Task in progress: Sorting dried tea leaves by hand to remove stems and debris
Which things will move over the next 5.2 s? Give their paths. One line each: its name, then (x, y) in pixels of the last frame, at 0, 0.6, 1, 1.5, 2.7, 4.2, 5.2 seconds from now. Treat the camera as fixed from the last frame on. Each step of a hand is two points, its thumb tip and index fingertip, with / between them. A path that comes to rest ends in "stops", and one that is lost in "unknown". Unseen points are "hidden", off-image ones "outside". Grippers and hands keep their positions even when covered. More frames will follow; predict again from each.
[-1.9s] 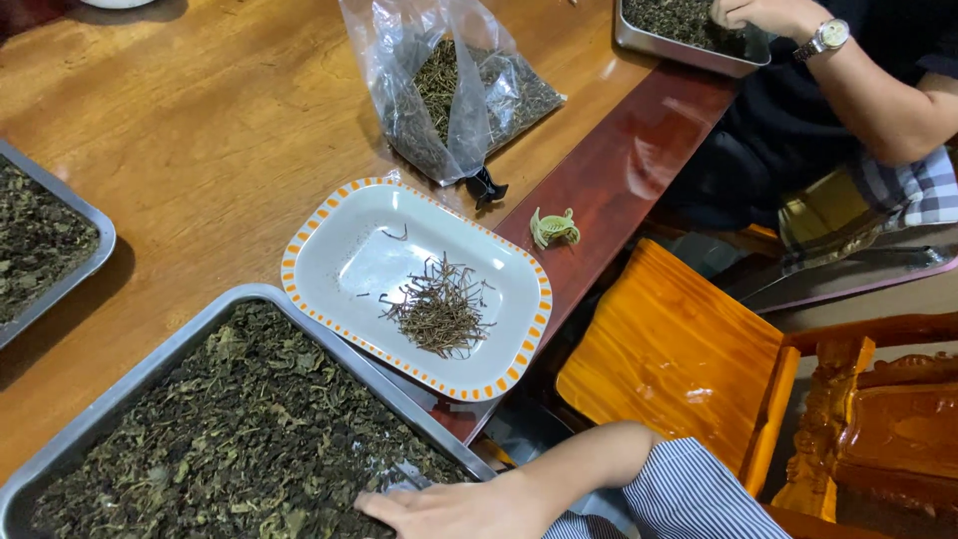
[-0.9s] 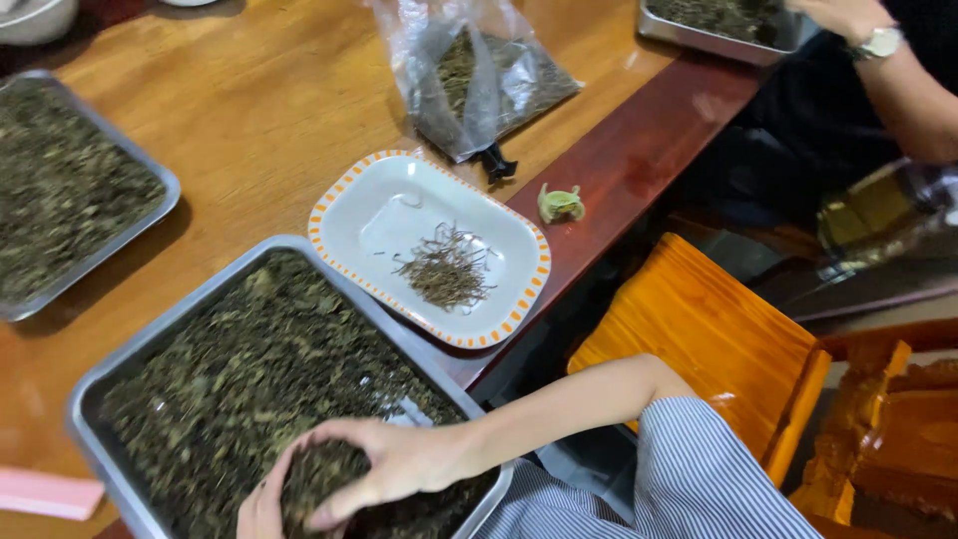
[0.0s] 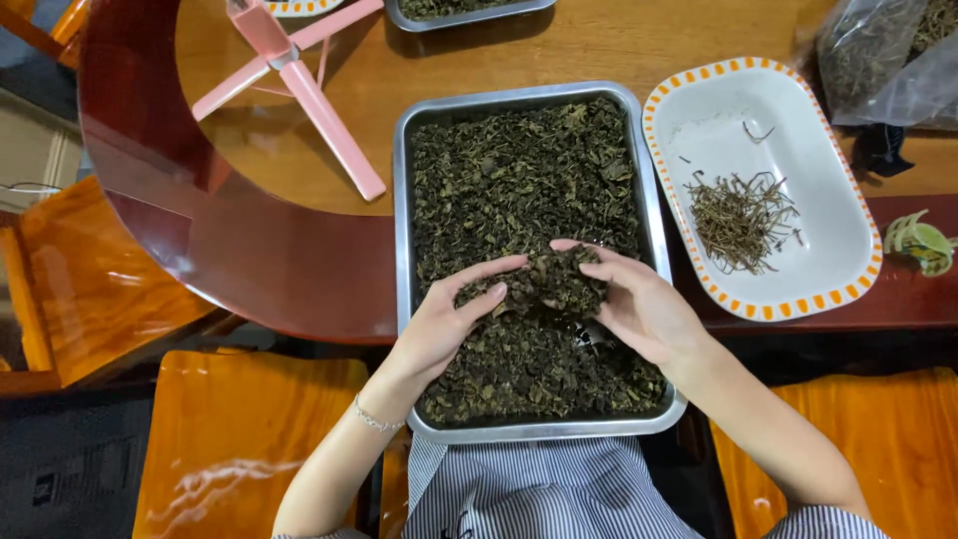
handful of dried tea leaves: (539, 284) (534, 282) (530, 291) (519, 298) (487, 310) (471, 310) hidden
left hand: (511, 283)/(524, 253) (480, 274)/(508, 255) (467, 273)/(508, 263) (465, 272)/(513, 262) (481, 279)/(524, 266) (519, 308)/(527, 304) (488, 297)/(499, 291)
right hand: (579, 265)/(551, 241) (598, 247)/(552, 233) (603, 252)/(560, 241) (587, 269)/(544, 255) (525, 313)/(522, 306) (530, 292)/(529, 289) (527, 331)/(530, 324)

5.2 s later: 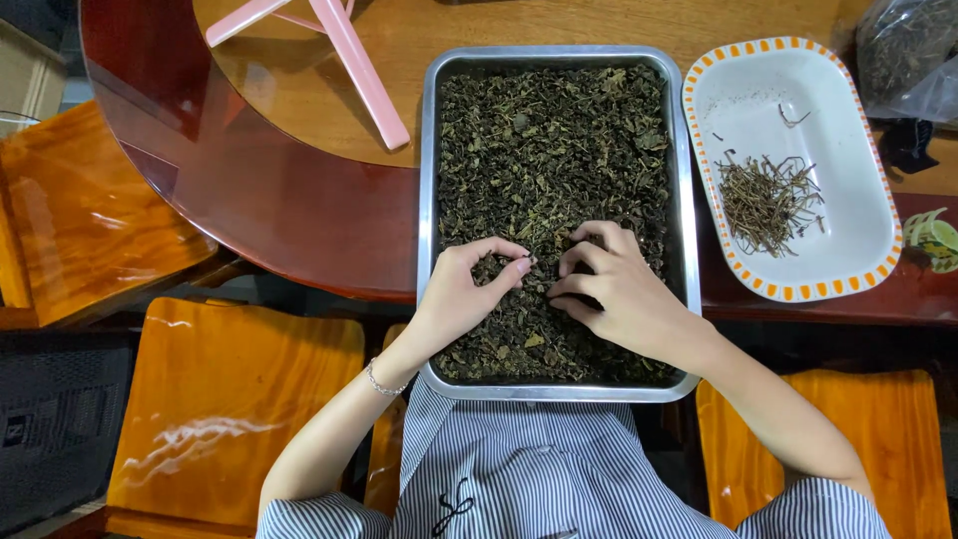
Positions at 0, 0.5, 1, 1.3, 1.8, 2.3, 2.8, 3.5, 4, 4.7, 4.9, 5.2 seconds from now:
thin tea stem: hidden hidden (565, 278) (569, 283) (580, 271) (749, 186) hidden hidden hidden hidden hidden hidden
thin tea stem: hidden hidden hidden hidden hidden hidden hidden hidden hidden (563, 220) (565, 219) (627, 213)
left hand: (522, 261)/(533, 257) (525, 273)/(534, 268) (551, 289)/(555, 268) (566, 297)/(566, 291) (581, 293)/(579, 275) (552, 298)/(560, 252) (543, 290)/(546, 267) (553, 236)/(551, 209) (551, 227)/(549, 202) (551, 213)/(552, 214) (551, 212)/(549, 218) (570, 231)/(569, 197)
right hand: (552, 302)/(556, 295) (548, 305)/(553, 298) (570, 288)/(571, 278) (573, 283)/(574, 272) (582, 268)/(579, 270) (754, 183)/(761, 186) (709, 172)/(703, 166) (578, 151)/(579, 146) (574, 159)/(574, 155) (574, 230)/(581, 228) (578, 224)/(580, 223) (638, 214)/(628, 211)

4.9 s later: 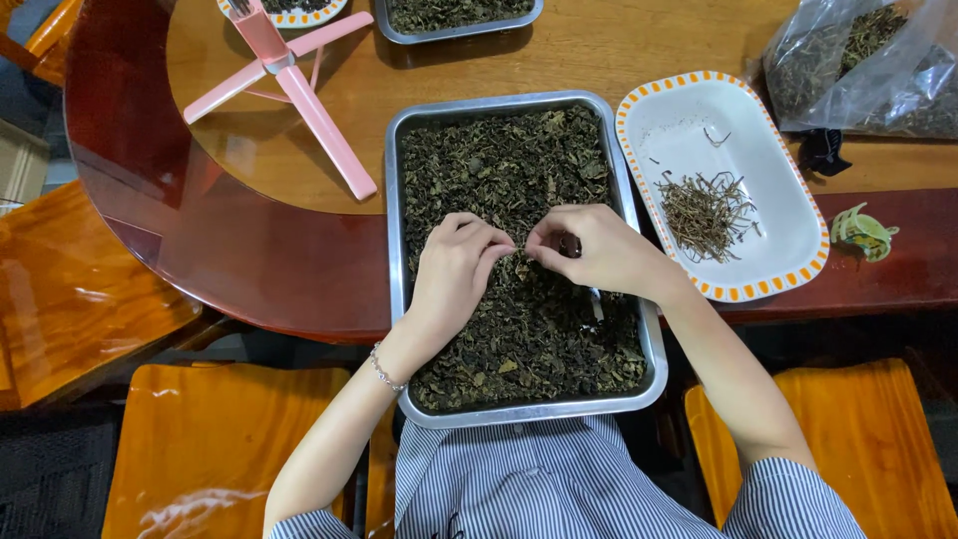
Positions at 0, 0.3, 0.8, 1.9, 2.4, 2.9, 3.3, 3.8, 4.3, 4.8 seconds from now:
thin tea stem: (521, 249) (575, 238) hidden hidden hidden hidden hidden hidden hidden hidden
thin tea stem: hidden hidden hidden (556, 247) (564, 240) (691, 221) hidden hidden hidden hidden
thin tea stem: hidden hidden hidden hidden hidden hidden hidden (486, 200) (500, 210) (523, 232)
left hand: (508, 244)/(508, 249) (527, 259)/(523, 229) (506, 289)/(505, 277) (551, 266)/(549, 245) (543, 269)/(543, 245) (509, 287)/(511, 267) (492, 298)/(492, 273) (449, 240)/(452, 220) (496, 213)/(498, 202) (519, 231)/(518, 232)
right hand: (532, 252)/(535, 251) (583, 238)/(576, 236) (668, 198)/(663, 185) (567, 253)/(575, 251) (580, 246)/(578, 244) (690, 218)/(721, 228) (498, 193)/(499, 198) (495, 193)/(502, 195) (502, 215)/(508, 211) (531, 241)/(528, 233)

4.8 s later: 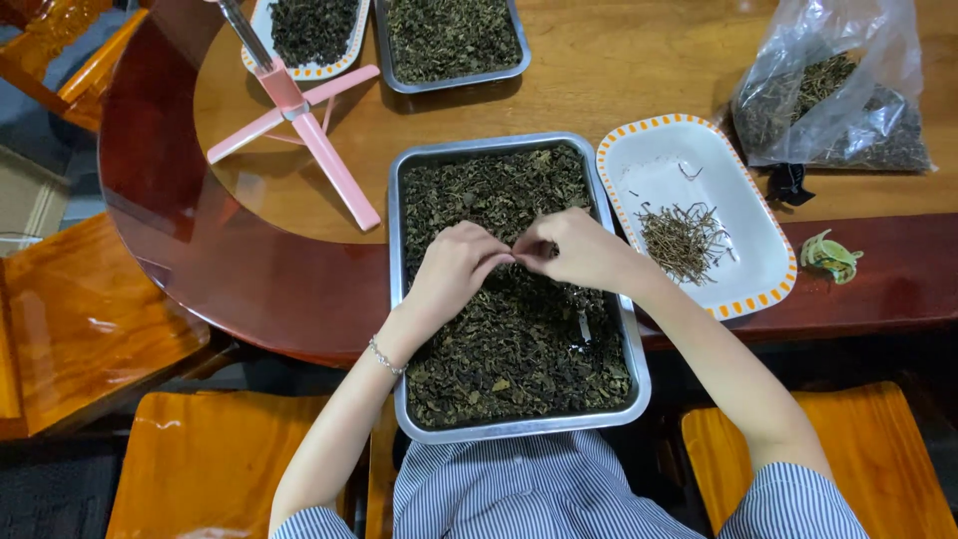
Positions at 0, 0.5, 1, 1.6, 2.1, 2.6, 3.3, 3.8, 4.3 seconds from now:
handful of dried tea leaves: hidden hidden (517, 283) (504, 279) (502, 268) (476, 274) (466, 278) (474, 275) (465, 266)
thin tea stem: (513, 256) (577, 255) hidden hidden hidden hidden hidden hidden hidden
left hand: (509, 255)/(509, 256) (488, 284)/(483, 241) (503, 293)/(495, 264) (507, 317)/(498, 248) (486, 284)/(491, 237) (489, 283)/(492, 249) (490, 295)/(493, 264) (485, 284)/(495, 249) (481, 265)/(493, 245)
right hand: (520, 264)/(518, 256) (583, 254)/(573, 256) (536, 332)/(537, 266) (505, 320)/(503, 255) (527, 282)/(509, 249) (514, 284)/(505, 267) (482, 282)/(480, 280) (528, 267)/(529, 268) (572, 280)/(578, 296)

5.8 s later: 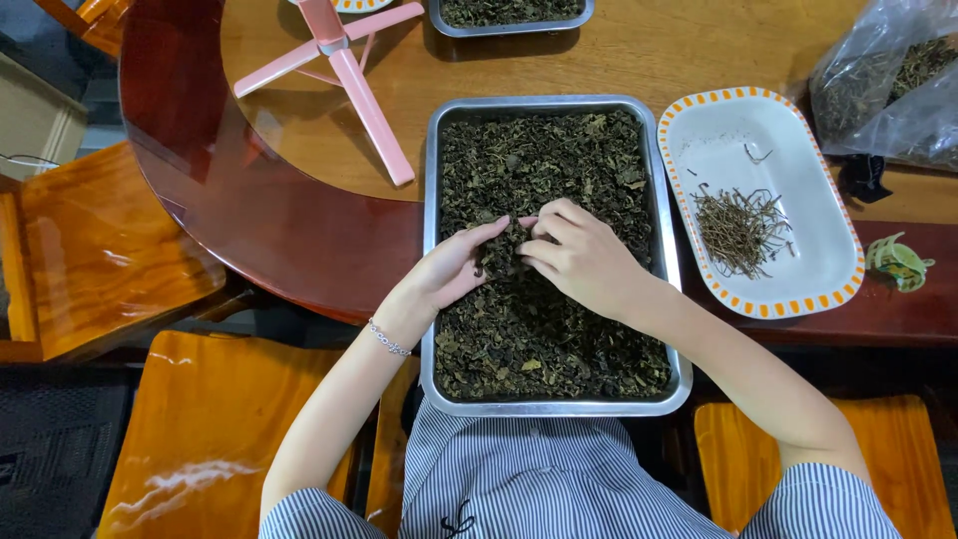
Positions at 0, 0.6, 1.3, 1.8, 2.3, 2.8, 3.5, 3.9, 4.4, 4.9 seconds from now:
thin tea stem: hidden hidden (533, 252) (537, 246) (541, 234) (581, 231) hidden hidden hidden hidden
left hand: (517, 214)/(533, 225) (515, 215)/(529, 228) (531, 228)/(537, 226) (529, 244)/(532, 235) (523, 244)/(536, 230) (526, 248)/(542, 227) (523, 239)/(544, 225) (521, 235)/(530, 230) (523, 231)/(528, 228) (532, 226)/(545, 210)
right hand: (522, 251)/(525, 250) (521, 253)/(525, 255) (542, 254)/(547, 252) (540, 252)/(543, 248) (544, 237)/(543, 238) (587, 229)/(583, 226) (636, 242)/(636, 242) (522, 273)/(523, 260) (517, 261)/(525, 254) (550, 240)/(545, 240)

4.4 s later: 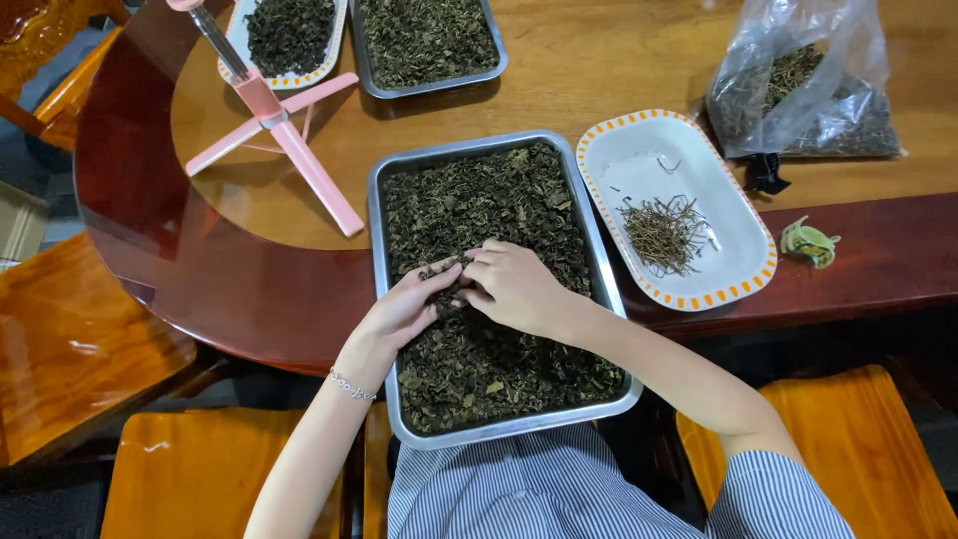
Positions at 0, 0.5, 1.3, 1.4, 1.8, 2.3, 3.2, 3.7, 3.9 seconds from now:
thin tea stem: hidden (477, 262) (487, 264) (485, 270) (481, 273) (503, 260) hidden hidden hidden
left hand: (466, 264)/(474, 260) (466, 258)/(480, 242) (483, 280)/(486, 267) (485, 283)/(485, 272) (482, 281)/(481, 275) (477, 274)/(480, 266) (501, 314)/(483, 258) (479, 311)/(487, 289) (476, 322)/(484, 312)
right hand: (465, 292)/(472, 285) (486, 268)/(483, 268) (494, 275)/(491, 265) (490, 281)/(488, 269) (486, 281)/(485, 274) (509, 261)/(502, 257) (514, 274)/(509, 255) (506, 277)/(501, 271) (503, 281)/(502, 276)

